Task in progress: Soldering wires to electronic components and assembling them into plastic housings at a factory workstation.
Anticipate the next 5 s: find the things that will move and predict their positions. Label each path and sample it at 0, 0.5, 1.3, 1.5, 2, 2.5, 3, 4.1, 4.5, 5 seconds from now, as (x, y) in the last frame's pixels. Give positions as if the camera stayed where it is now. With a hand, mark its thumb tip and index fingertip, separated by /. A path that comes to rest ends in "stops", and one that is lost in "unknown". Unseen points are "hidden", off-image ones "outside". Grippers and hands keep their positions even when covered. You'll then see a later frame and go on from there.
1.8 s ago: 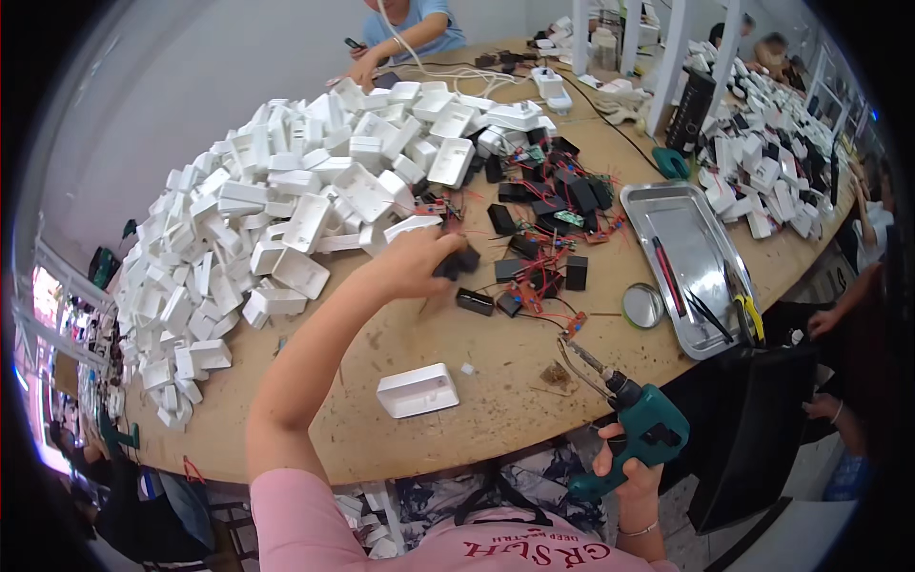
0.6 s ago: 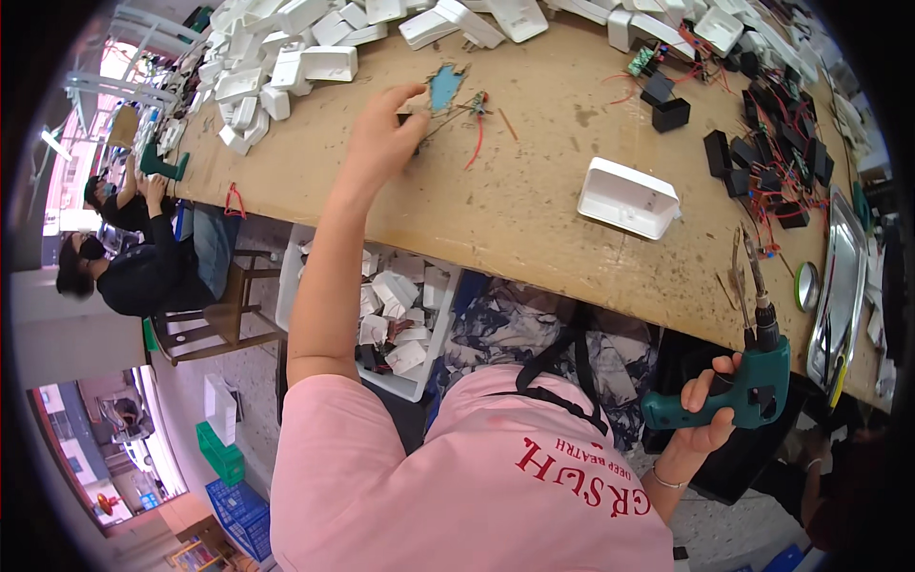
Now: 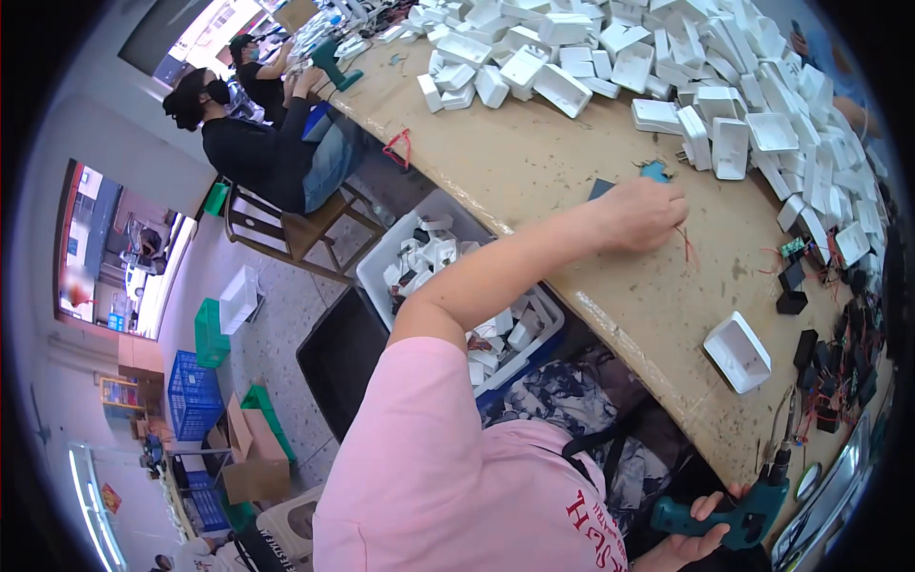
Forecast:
teal soldering gun: (753, 512) (748, 484) (753, 447) (754, 454) (767, 457) (771, 436) (771, 432) (770, 429) (765, 486) (733, 522)
black box with wired circuit board: (606, 193) (646, 259) (655, 282) (659, 288) (660, 280) (670, 312) (668, 313) (670, 314) (667, 311) (673, 316)
left hand: (668, 226)/(670, 220) (696, 328)/(704, 317) (702, 391)/(709, 388) (700, 402)/(706, 396) (717, 356)/(724, 352) (726, 383)/(736, 377) (721, 395)/(729, 394) (732, 364)/(737, 360) (741, 359)/(744, 351) (735, 371)/(740, 365)
right hand: (723, 529)/(749, 483) (725, 508)/(744, 450) (738, 475)/(745, 415) (737, 479)/(745, 420) (753, 486)/(763, 424) (769, 451)/(765, 396) (770, 448)/(770, 396) (766, 441)/(770, 394) (739, 509)/(763, 451) (701, 534)/(734, 491)

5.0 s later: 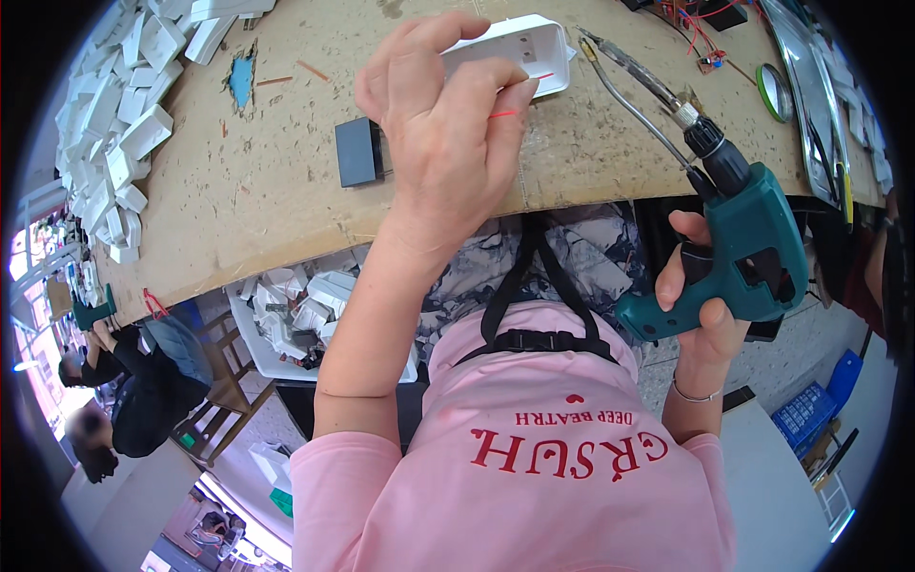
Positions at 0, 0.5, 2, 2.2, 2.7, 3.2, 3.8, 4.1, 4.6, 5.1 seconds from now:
teal soldering gun: (745, 246) (745, 251) (692, 211) (693, 213) (688, 215) (687, 215) (689, 218) (685, 219) (696, 239) (724, 259)
left hand: (519, 86)/(511, 75) (504, 75)/(502, 69) (526, 51)/(525, 44) (523, 53)/(519, 43) (521, 48)/(520, 42) (524, 52)/(519, 46) (522, 50)/(518, 44) (523, 50)/(517, 46) (509, 63)/(503, 52) unknown
right hand: (714, 311)/(705, 196) (712, 315)/(702, 204) (634, 273)/(653, 224) (631, 276)/(653, 229) (621, 280)/(646, 230) (626, 279)/(665, 190) (627, 284)/(670, 191) (623, 283)/(668, 190) (631, 300)/(665, 210) (656, 315)/(685, 218)

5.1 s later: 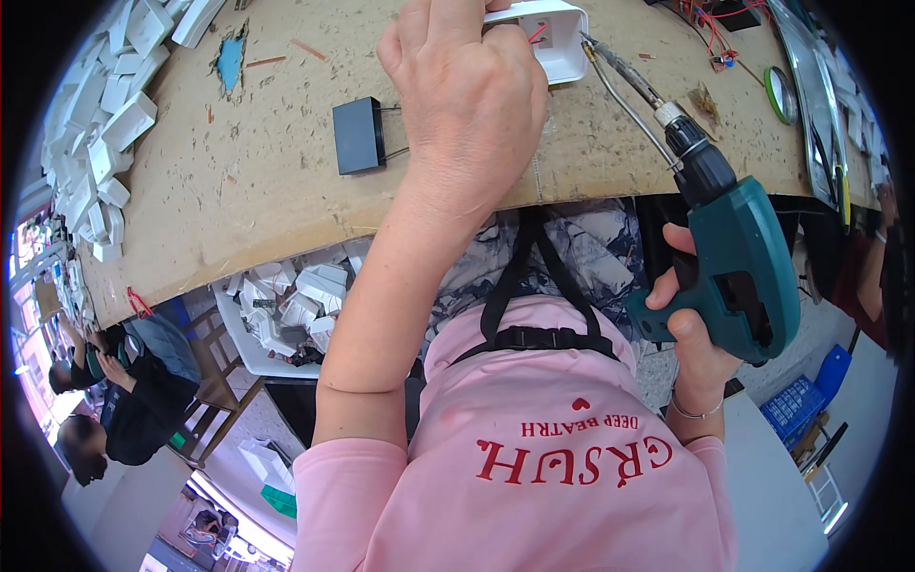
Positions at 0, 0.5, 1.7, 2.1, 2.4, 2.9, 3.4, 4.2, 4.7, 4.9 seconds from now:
teal soldering gun: (739, 260) (764, 242) (742, 139) (755, 134) (745, 134) (781, 159) (728, 279) (707, 225) (700, 210) (700, 208)
right hand: (675, 315)/(697, 217) (740, 313)/(710, 186) (685, 166)/(682, 80) (633, 155)/(668, 76) (623, 145)/(657, 78) (664, 171)/(711, 82) (659, 318)/(680, 240) (642, 264)/(660, 224) (635, 261)/(661, 209) (638, 260)/(666, 207)

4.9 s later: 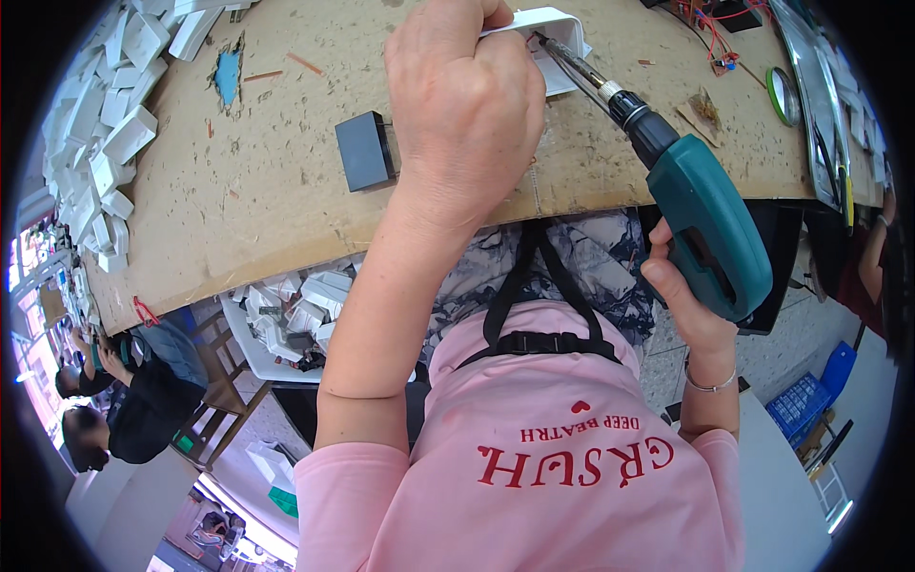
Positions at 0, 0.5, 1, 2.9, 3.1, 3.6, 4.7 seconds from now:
teal soldering gun: (701, 216) (698, 215) (700, 226) (703, 230) (707, 242) (718, 262) (741, 277)
white plastic housing: (528, 47) (528, 46) hidden (530, 47) (529, 47) (526, 48) (495, 48)
black box with wired circuit board: (363, 150) (365, 151) hidden (366, 149) (364, 151) (363, 154) (488, 70)
right hand: (638, 269)/(667, 215) (634, 270)/(662, 215) (636, 275)/(665, 216) (638, 272)/(654, 237) (641, 286)/(652, 264) (649, 305)/(664, 251) (682, 320)/(695, 237)

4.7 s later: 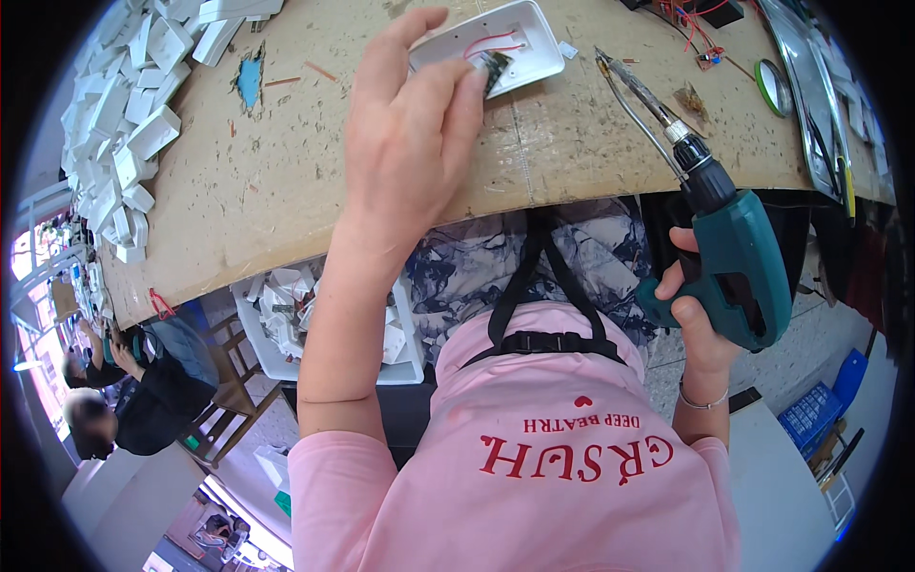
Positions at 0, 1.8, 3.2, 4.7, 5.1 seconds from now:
teal soldering gun: (736, 260) hidden (802, 275) (785, 243) (786, 246)
white plastic housing: (489, 51) (268, 312) hidden hidden hidden
black box with wired circuit board: (483, 71) (248, 320) hidden hidden hidden
black box with wired circuit board: hidden outside outside (320, 13) (174, 108)
open black box with green circuit board: hidden outside outside (417, 22) (415, 24)
left hand: (480, 79)/(470, 63) (246, 322)/(236, 315) outside (284, 15)/outside (153, 93)/(170, 48)

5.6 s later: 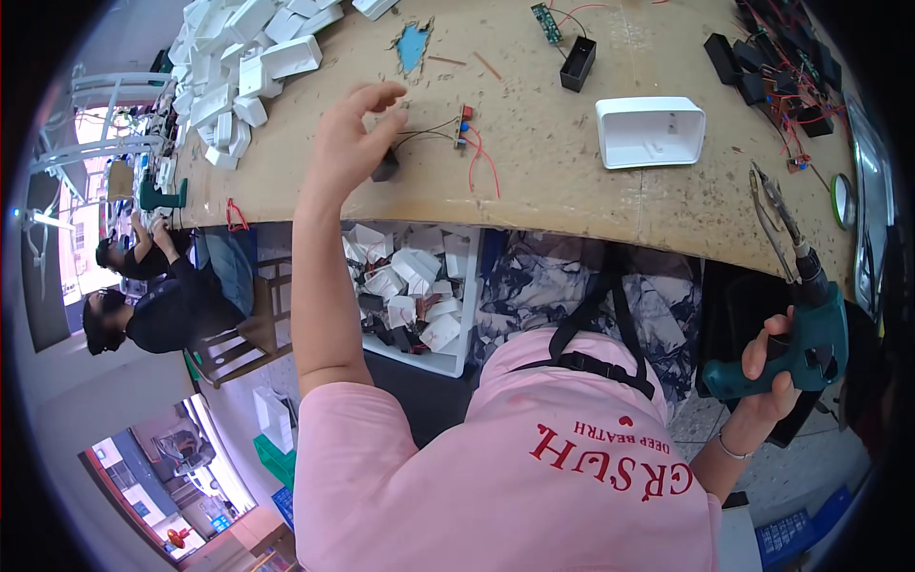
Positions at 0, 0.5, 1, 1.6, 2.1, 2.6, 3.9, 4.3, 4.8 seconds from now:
teal soldering gun: (811, 336) (805, 341) (803, 324) (782, 250) (752, 189) (780, 224) (753, 291) stops
black box with wired circuit board: (389, 160) (478, 147) (503, 151) (442, 167) (482, 178) (488, 177) (506, 174) (490, 176) (506, 174)
left hand: (400, 115)/(400, 98) (478, 144)/(481, 133) (478, 143)/(489, 135) (580, 159)/(587, 147) (639, 174)/(646, 166) (643, 140)/(641, 129) (669, 126)/(665, 120) (646, 131)/(643, 124) (663, 129)/(660, 121)
right hand: (783, 387)/(791, 299) (776, 393)/(782, 298) (773, 381)/(776, 282) (771, 289)/(749, 205) (744, 200)/(719, 142) (765, 247)/(751, 176) (695, 327)/(727, 283) (697, 326)/(726, 288) (692, 324)/(720, 290)

